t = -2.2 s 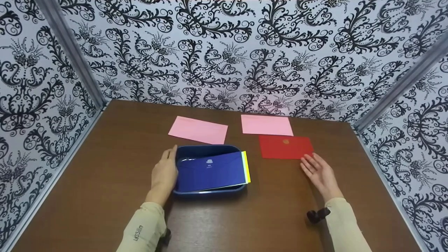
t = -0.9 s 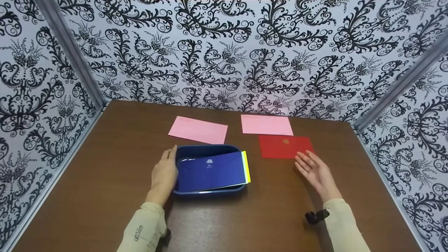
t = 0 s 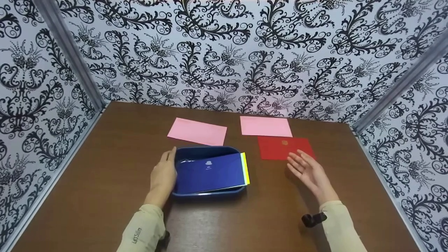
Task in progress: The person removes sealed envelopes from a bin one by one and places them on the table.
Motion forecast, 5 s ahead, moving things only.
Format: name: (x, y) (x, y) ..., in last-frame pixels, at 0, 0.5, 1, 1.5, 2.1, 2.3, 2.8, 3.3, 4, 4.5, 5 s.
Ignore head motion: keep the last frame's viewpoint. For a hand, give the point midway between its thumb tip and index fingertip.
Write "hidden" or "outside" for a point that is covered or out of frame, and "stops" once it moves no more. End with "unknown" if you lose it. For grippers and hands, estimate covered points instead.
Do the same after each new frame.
right hand: (302, 154) (295, 153) (286, 154) (275, 153) (258, 159) (256, 161) (253, 164) (253, 163) (252, 161) (250, 161) (247, 164)

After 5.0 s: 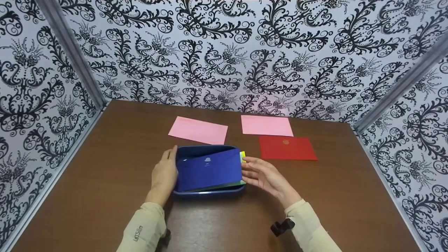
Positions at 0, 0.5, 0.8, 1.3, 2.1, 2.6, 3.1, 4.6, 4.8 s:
dark blue envelope: (210, 171) (209, 170) (209, 170) (210, 170) (210, 170) (210, 170) (210, 170) (218, 163) (220, 163)
right hand: (248, 163) (243, 167) (242, 169) (241, 169) (240, 171) (241, 171) (241, 170) (252, 166) (254, 166)

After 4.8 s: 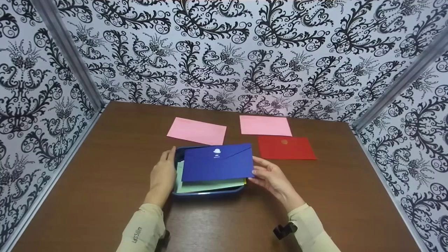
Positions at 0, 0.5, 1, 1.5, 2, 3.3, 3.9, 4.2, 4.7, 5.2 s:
dark blue envelope: (218, 163) (223, 158) (234, 151) (248, 149) (262, 150) (280, 161) (277, 170) (275, 173) (271, 173) (270, 174)
right hand: (253, 167) (260, 165) (272, 162) (283, 163) (297, 165) (313, 176) (311, 180) (307, 182) (305, 181) (303, 183)

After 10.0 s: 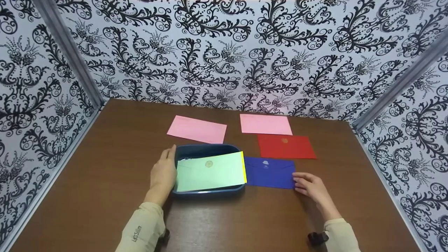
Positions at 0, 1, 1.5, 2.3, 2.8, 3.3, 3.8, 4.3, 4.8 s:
right hand: (296, 179) (283, 176) (275, 174) (259, 173) (253, 172) (251, 170) (250, 171) (247, 168) (242, 169)

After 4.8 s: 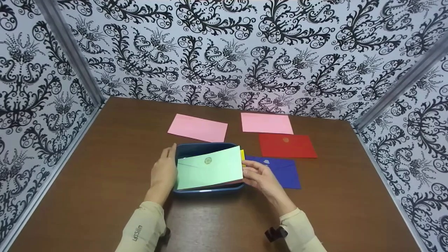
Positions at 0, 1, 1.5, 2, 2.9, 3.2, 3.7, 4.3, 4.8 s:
light green envelope: (210, 169) (210, 168) (211, 167) (217, 166) (238, 160) (251, 159) (277, 159) (305, 160) (320, 163)
dark blue plastic bin: (209, 169) (209, 170) (209, 169) (209, 169) (208, 167) (204, 167) (187, 163) (168, 159) (153, 158)
left hand: (174, 155) (174, 155) (173, 154) (175, 154) (171, 154) (167, 154) (150, 153) (128, 150) (111, 152)
right hand: (243, 168) (240, 171) (243, 171) (249, 171) (273, 170) (288, 171) (312, 173) (341, 179) (355, 184)

